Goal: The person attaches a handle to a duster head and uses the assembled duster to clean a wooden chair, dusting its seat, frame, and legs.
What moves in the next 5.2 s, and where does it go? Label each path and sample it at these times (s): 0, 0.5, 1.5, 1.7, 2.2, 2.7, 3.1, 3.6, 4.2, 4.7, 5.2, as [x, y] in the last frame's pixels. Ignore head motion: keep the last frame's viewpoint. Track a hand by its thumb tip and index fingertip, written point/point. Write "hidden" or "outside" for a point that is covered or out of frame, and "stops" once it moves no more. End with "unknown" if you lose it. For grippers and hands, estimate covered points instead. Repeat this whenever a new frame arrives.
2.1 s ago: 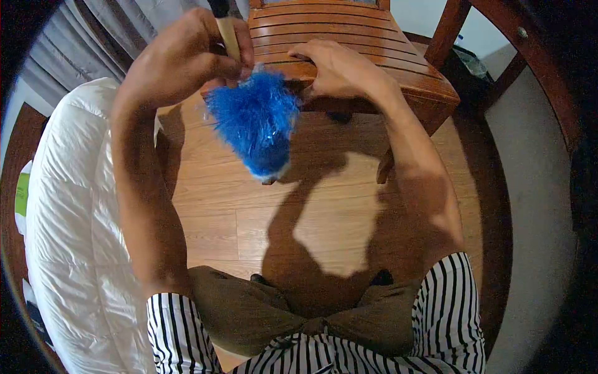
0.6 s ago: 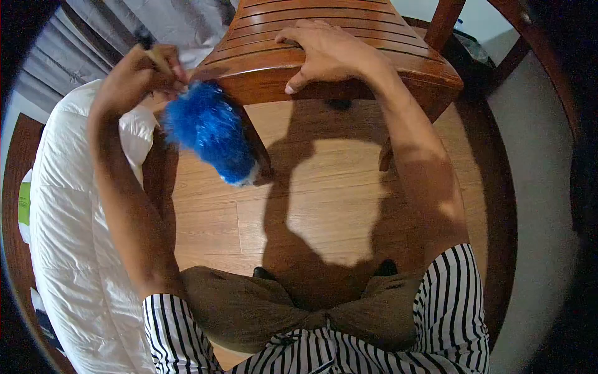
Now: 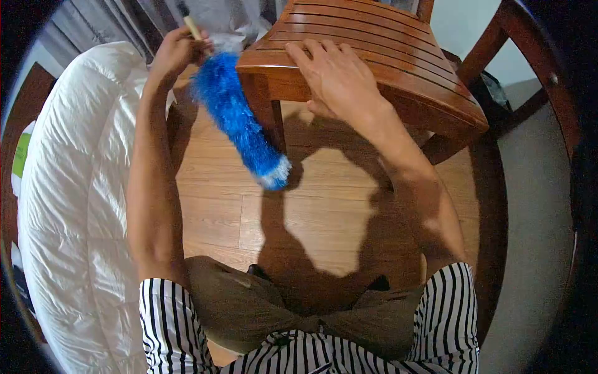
blue fluffy duster with wooden handle: [230, 105] [227, 87] [232, 86] [243, 95] [239, 84] [232, 92] [229, 93] [247, 117] [226, 98] [229, 110] [243, 115]
left hand: [207, 40]/[208, 38] [224, 22]/[227, 26] [206, 16]/[212, 26] [200, 31]/[207, 41] [185, 47]/[191, 54] [190, 88]/[191, 88] [191, 97]/[193, 95] [197, 82]/[198, 92] [181, 50]/[179, 57] [192, 48]/[185, 54] [195, 38]/[194, 48]
right hand: [313, 97]/[295, 44] [301, 96]/[292, 43] [300, 94]/[291, 42] [301, 94]/[292, 41] [303, 88]/[292, 36] [303, 87]/[292, 36] [303, 84]/[292, 35] stops

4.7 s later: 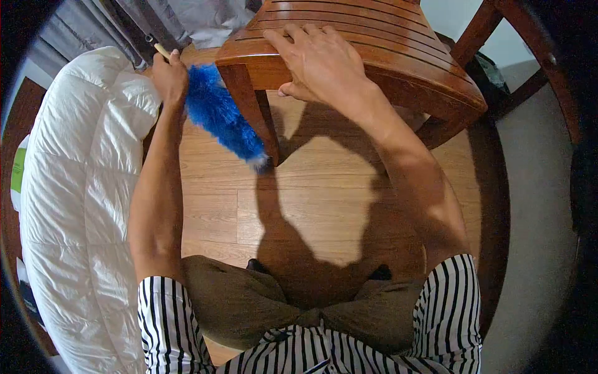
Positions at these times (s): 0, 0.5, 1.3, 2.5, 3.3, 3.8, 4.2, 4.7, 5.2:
blue fluffy duster with wooden handle: [215, 110] [229, 115] [235, 105] [225, 104] [197, 57] [207, 95] [294, 74] [317, 104] [319, 121]
left hand: [175, 50]/[169, 57] [177, 40]/[177, 50] [195, 50]/[197, 61] [193, 44]/[192, 51] [127, 26]/[134, 29] outside/[160, 7] [263, 15]/[257, 28] [295, 90]/[301, 88] [310, 97]/[317, 97]
right hand: [288, 80]/[273, 30] [289, 80]/[274, 29] [290, 78]/[273, 29] [288, 78]/[273, 28] [292, 76]/[276, 26] [290, 76]/[275, 27] [298, 58]/[292, 23] [286, 37]/[276, 17] [289, 39]/[278, 16]

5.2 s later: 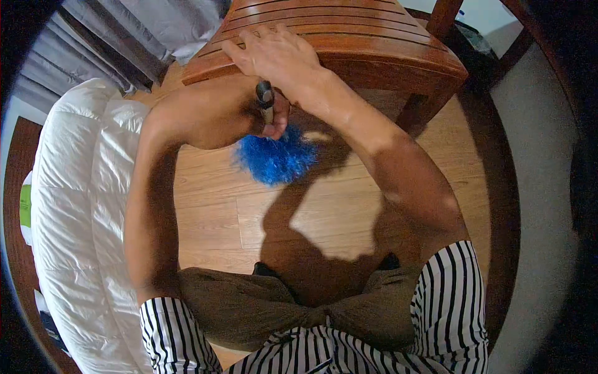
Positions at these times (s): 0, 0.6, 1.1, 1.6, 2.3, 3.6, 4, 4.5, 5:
blue fluffy duster with wooden handle: [275, 151] [248, 130] [247, 131] [334, 161] [383, 213] [380, 208] [386, 198] [384, 190] [385, 202]
left hand: [264, 131]/[272, 129] [236, 121]/[239, 114] [235, 111]/[237, 105] [303, 138]/[296, 128] [365, 263]/[354, 259] [368, 216]/[351, 213] [361, 207]/[360, 206] [337, 193]/[347, 193] [363, 240]/[363, 238]
right hand: [247, 67]/[234, 46] [255, 80]/[226, 52] [245, 67]/[240, 59] [388, 113]/[381, 64] [403, 156]/[405, 147] [399, 159]/[399, 149] [389, 174]/[390, 160] [391, 168]/[400, 145] [392, 170]/[396, 152]

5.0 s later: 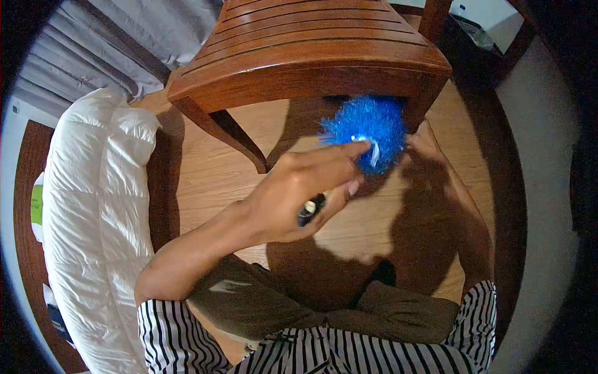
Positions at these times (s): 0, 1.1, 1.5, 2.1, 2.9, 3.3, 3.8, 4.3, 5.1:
blue fluffy duster with wooden handle: [368, 134] [362, 150] [357, 140] [394, 155] [405, 147] [437, 115] [439, 99] [440, 104] [449, 92]
left hand: [346, 185]/[348, 185] [326, 179]/[343, 182] [275, 149]/[294, 152] [251, 136]/[281, 127] [392, 151]/[393, 128] [293, 85]/[293, 34] [295, 92]/[299, 37] [298, 94]/[304, 39] [303, 94]/[304, 41]
right hand: [393, 133]/[396, 116] [395, 138]/[397, 121] [394, 140]/[397, 124] [401, 143]/[402, 134] [393, 151]/[389, 130] [430, 121]/[435, 108] [433, 117]/[435, 105] [437, 117]/[436, 106] [447, 112]/[447, 107]

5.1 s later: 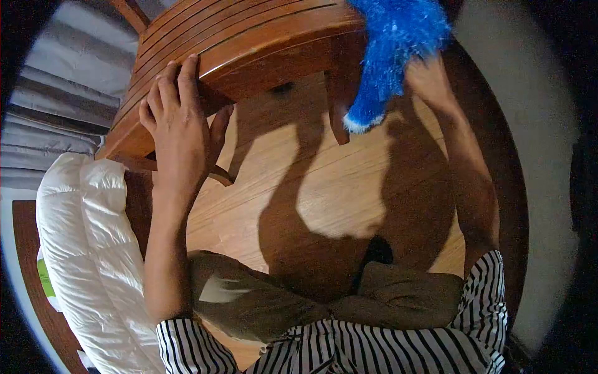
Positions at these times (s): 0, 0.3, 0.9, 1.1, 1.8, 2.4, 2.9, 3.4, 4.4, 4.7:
blue fluffy duster with wooden handle: [392, 42] [382, 77] [385, 65] [401, 44] [391, 55] [400, 40] [389, 42] [349, 63] [336, 86] [311, 92]
left hand: [219, 107]/[193, 55] [217, 106]/[190, 52] [221, 105]/[190, 52] [219, 106]/[191, 54] [219, 106]/[190, 54] [216, 108]/[189, 57] [219, 107]/[191, 55] [218, 106]/[191, 55] [221, 101]/[192, 53] [229, 48]/[220, 29]
right hand: [397, 65]/[395, 59] [373, 74]/[372, 67] [380, 67]/[381, 59] [404, 54]/[406, 48] [391, 61]/[394, 45] [397, 62]/[400, 38] [388, 56]/[389, 51] [351, 81]/[356, 61] [343, 115]/[345, 87] [318, 110]/[313, 83]

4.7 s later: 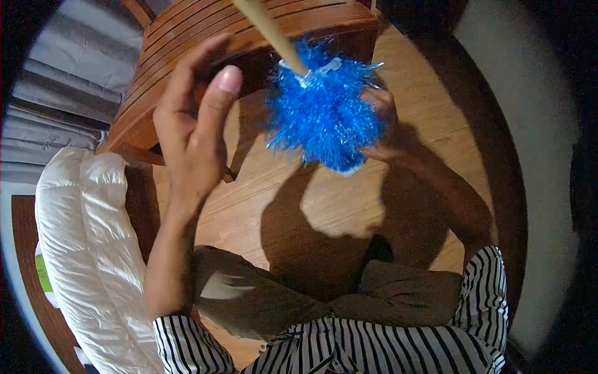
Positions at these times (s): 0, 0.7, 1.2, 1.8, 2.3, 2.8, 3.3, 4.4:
blue fluffy duster with wooden handle: [325, 110] [294, 168] [305, 186] [326, 175] [325, 163] [321, 168] [305, 216] [308, 203]
left hand: [243, 73]/[232, 43] [299, 158]/[290, 129] [325, 182]/[311, 146] [321, 190]/[310, 176] [311, 185]/[305, 162] [285, 215]/[259, 166] [279, 189]/[292, 159] [294, 170]/[288, 144]
right hand: [330, 130]/[328, 101] [350, 138]/[335, 89] [300, 161]/[285, 138] [321, 136]/[305, 139] [288, 174]/[288, 156] [290, 164]/[299, 157] [280, 232]/[270, 165] [272, 199]/[272, 167]

